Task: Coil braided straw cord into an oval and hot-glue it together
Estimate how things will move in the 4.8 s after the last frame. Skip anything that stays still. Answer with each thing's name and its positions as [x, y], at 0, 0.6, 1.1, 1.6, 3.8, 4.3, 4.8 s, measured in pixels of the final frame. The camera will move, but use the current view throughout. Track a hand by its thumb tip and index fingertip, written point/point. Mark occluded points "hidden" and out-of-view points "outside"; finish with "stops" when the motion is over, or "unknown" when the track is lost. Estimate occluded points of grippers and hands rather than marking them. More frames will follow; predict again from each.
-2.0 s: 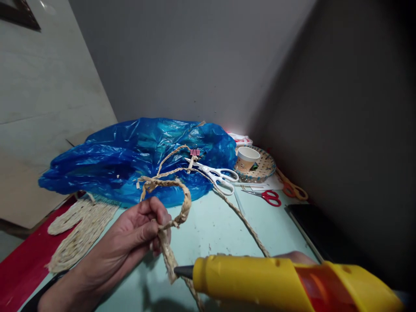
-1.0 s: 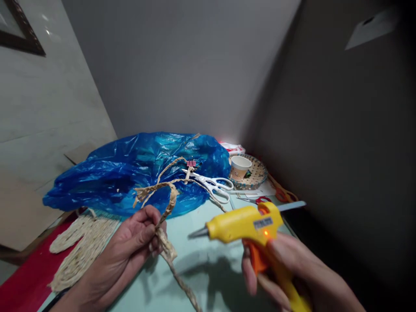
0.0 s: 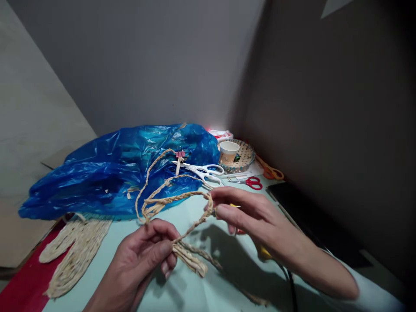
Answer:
braided straw cord: [185, 255] [188, 246] [187, 247] [188, 246] [190, 259] [186, 268] [204, 280]
left hand: [176, 238]/[175, 238] [183, 234]/[183, 231] [187, 236]/[180, 232] [185, 239]/[179, 238] unknown
right hand: [214, 208]/[208, 209] [210, 242]/[206, 243] [210, 247]/[202, 247] [199, 269]/[203, 254] [202, 256]/[205, 252] [198, 266]/[201, 256] [209, 273]/[208, 259]

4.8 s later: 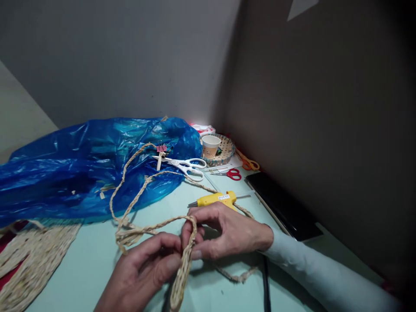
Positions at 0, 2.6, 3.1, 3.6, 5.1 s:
yellow hot glue gun: [221, 200] hidden hidden [232, 215] [226, 216]
braided straw cord: [183, 269] [152, 230] [153, 234] [155, 235] [157, 237]
left hand: [186, 248]/[188, 245] [151, 223]/[153, 226] [152, 227]/[153, 227] [153, 229]/[155, 226] [154, 223]/[152, 225]

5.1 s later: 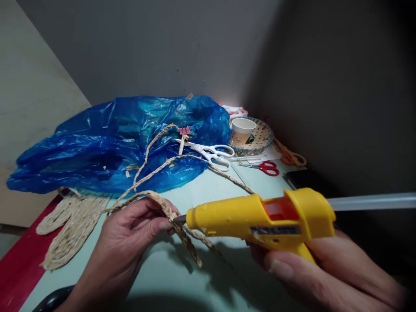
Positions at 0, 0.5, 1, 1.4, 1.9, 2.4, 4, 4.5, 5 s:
yellow hot glue gun: [266, 221] [265, 221] [262, 223] [262, 223] [263, 223] [262, 225] [255, 229] stops
braided straw cord: [179, 230] [179, 228] [178, 228] [178, 228] [177, 225] [174, 223] [164, 215] [159, 212] [158, 212]
left hand: [176, 213]/[174, 214] [178, 209]/[176, 213] [178, 208]/[172, 211] [180, 204]/[173, 206] [185, 204]/[173, 205] [176, 205]/[162, 203] [163, 201]/[151, 196] [157, 197]/[148, 189] [153, 194]/[145, 187]
right hand: [266, 255]/[244, 244] [258, 255]/[239, 244] [269, 267]/[252, 249] [265, 266]/[249, 245] [269, 273]/[244, 246] [266, 268]/[239, 247] [266, 272]/[233, 240] [272, 272]/[238, 243] [259, 268]/[241, 248]

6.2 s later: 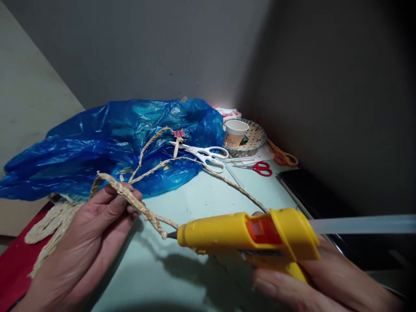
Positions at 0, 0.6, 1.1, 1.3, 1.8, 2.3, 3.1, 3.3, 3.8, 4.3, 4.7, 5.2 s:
yellow hot glue gun: [252, 237] [252, 239] [251, 237] [252, 238] [246, 186] [240, 197] [234, 197] stops
braided straw cord: [138, 205] [148, 212] [154, 217] [151, 215] [159, 239] [172, 278] [177, 292] [176, 283] [171, 273] [168, 266] [166, 258] [166, 256]
left hand: [134, 196]/[126, 188] [144, 198]/[140, 194] [153, 206]/[149, 204] [147, 203]/[143, 195] unknown
right hand: [268, 289]/[236, 248] [251, 285]/[226, 236] [249, 278]/[226, 233] [253, 283]/[230, 242] [247, 195]/[246, 245] [247, 195]/[273, 220] [185, 241]/[193, 229] [192, 237]/[202, 226] [189, 242]/[191, 242] [185, 256]/[186, 271] [183, 262]/[174, 272] [178, 268]/[167, 274]

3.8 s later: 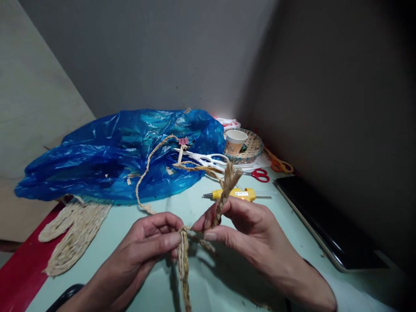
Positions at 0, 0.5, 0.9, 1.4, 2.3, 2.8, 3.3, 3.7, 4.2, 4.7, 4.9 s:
braided straw cord: [184, 258] [181, 253] [179, 247] [179, 245] [179, 238] [179, 237] [172, 229] [178, 231] [187, 228] [196, 250] [196, 248]
left hand: [185, 233]/[184, 232] [180, 225]/[177, 221] [181, 220]/[176, 216] [177, 218]/[176, 215] [175, 217]/[176, 211] [173, 217]/[174, 212] [170, 210]/[168, 212] [172, 215]/[169, 215] [163, 209]/[176, 207] [203, 251]/[197, 252] [199, 253]/[195, 253]
right hand: [200, 230]/[202, 231] [196, 243]/[198, 252] [194, 249]/[188, 255] [193, 249]/[183, 256] [189, 252]/[188, 261] [190, 250]/[184, 257] [187, 262]/[174, 247] [192, 252]/[177, 246] [207, 224]/[198, 219] [199, 254]/[191, 255] [198, 261]/[194, 255]

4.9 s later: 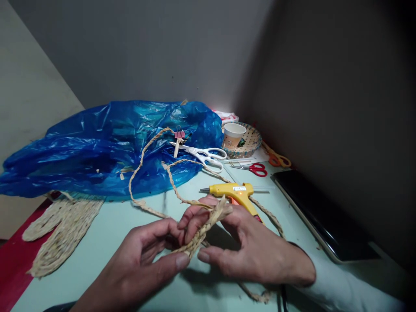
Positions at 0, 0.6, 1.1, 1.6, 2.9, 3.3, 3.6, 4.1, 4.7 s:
braided straw cord: [191, 245] [176, 253] [174, 242] [192, 240] [185, 241] [177, 239] stops
left hand: [195, 250]/[190, 250] [188, 250]/[184, 254] [187, 237]/[185, 234] [191, 234]/[187, 242] [188, 239]/[187, 242] [187, 235]/[184, 239] [187, 238]/[185, 242] [186, 230]/[181, 234] [189, 233]/[188, 241]
right hand: [193, 259]/[188, 253] [200, 224]/[197, 244] [194, 242]/[196, 239] [193, 239]/[192, 234] [198, 214]/[207, 225] [197, 226]/[200, 220] [195, 229]/[203, 220] [197, 221]/[206, 215] [197, 232]/[201, 225]

